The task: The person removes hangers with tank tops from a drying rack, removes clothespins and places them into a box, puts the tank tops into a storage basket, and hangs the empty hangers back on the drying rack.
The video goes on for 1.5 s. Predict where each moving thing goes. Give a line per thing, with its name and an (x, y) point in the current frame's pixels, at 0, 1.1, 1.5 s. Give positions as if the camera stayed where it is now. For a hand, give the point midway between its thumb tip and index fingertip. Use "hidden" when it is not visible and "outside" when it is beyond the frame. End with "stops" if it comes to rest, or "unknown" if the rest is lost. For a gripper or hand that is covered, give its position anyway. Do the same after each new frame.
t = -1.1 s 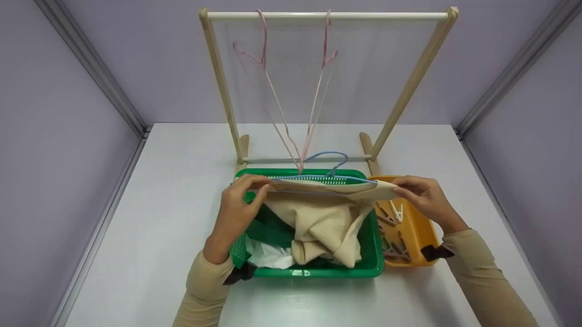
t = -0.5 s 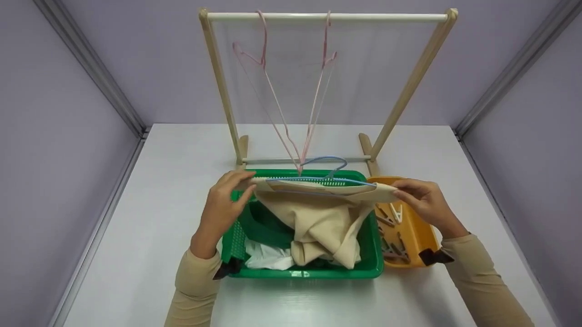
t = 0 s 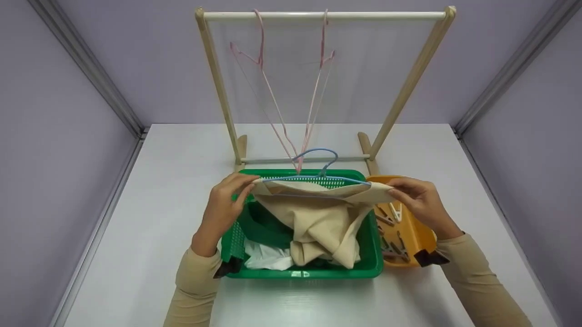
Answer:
blue wire hanger: (321, 181) (289, 183) hidden
right hand: (387, 188) (374, 188) unknown

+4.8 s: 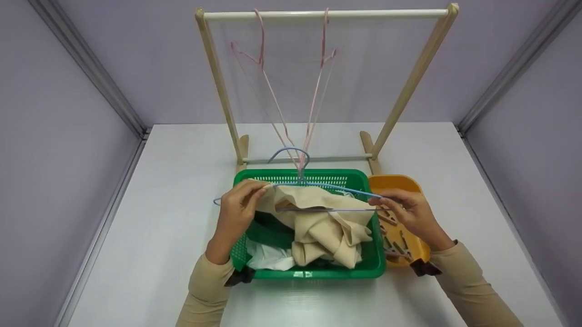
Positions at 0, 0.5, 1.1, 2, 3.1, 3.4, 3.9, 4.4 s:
blue wire hanger: (303, 192) (305, 191) (322, 186) (357, 184) (395, 158) (415, 144) (434, 130) (424, 110)
left hand: (270, 187) (269, 188) (258, 183) (249, 184) (259, 194) (265, 200) (269, 200) (272, 197)
right hand: (378, 197) (381, 195) (401, 192) (437, 190) (472, 180) (484, 176) (501, 171) (495, 158)

